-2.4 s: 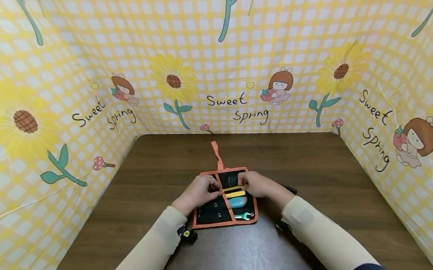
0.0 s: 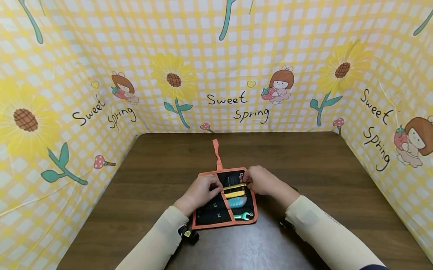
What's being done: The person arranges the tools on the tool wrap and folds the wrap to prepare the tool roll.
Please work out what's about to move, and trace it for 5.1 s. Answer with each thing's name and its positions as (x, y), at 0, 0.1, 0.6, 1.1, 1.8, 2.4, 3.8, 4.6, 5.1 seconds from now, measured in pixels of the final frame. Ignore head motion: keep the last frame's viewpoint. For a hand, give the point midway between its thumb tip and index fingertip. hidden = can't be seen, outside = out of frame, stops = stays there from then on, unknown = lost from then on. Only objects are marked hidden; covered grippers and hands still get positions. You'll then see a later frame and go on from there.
small black screwdriver: (293, 188) (293, 188) (293, 188) (293, 188) (293, 188) hidden (281, 185) (282, 186) (282, 189)
right hand: (239, 184) (237, 184) (231, 186) (230, 187) (232, 184) (241, 179) (272, 177) (280, 188) (282, 191)

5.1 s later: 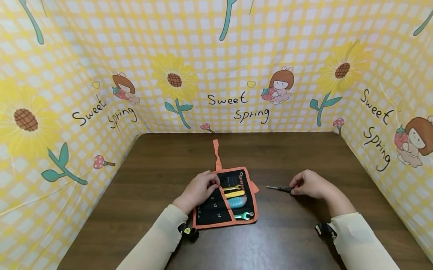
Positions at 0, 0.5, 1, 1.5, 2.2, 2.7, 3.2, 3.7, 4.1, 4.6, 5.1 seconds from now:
small black screwdriver: (282, 189) (282, 187) (278, 182) (271, 178) (259, 175) (252, 175) (246, 175) (241, 177) (237, 180) (234, 182) (231, 182)
right hand: (282, 191) (281, 188) (278, 183) (270, 179) (258, 175) (250, 174) (245, 174) (239, 175) (236, 177) (233, 179) (229, 179)

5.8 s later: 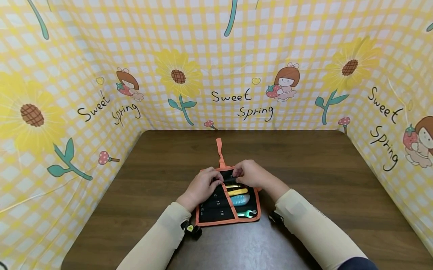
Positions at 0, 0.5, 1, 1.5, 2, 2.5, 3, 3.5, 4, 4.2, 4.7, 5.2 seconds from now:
black tool wrap with orange trim: (228, 196) (228, 195) (228, 196) (228, 196) (228, 196) (227, 196) (229, 196) (237, 193) (244, 191) (245, 190) (248, 189) (248, 189)
small black screwdriver: (231, 180) (228, 181) (227, 181) (228, 181) (249, 176) stops
left hand: (215, 181) (216, 181) (216, 181) (216, 182) (213, 183) (204, 196) (205, 198) (213, 196) (219, 193) (221, 192) (223, 190) (224, 196)
right hand: (227, 178) (223, 179) (222, 179) (224, 180) (237, 183) (243, 191) (247, 195) (255, 194) (261, 192) (263, 192) (265, 192) (264, 198)

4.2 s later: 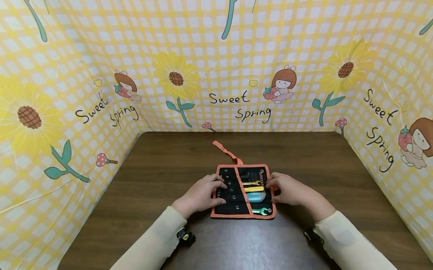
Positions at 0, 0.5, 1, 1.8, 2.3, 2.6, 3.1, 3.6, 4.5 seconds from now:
left hand: (219, 194) (221, 192) (221, 198) (220, 209) (217, 206) (218, 200) stops
right hand: (260, 193) (263, 193) (261, 199) (262, 211) (263, 209) (263, 202) (263, 198) (261, 200) (262, 204)

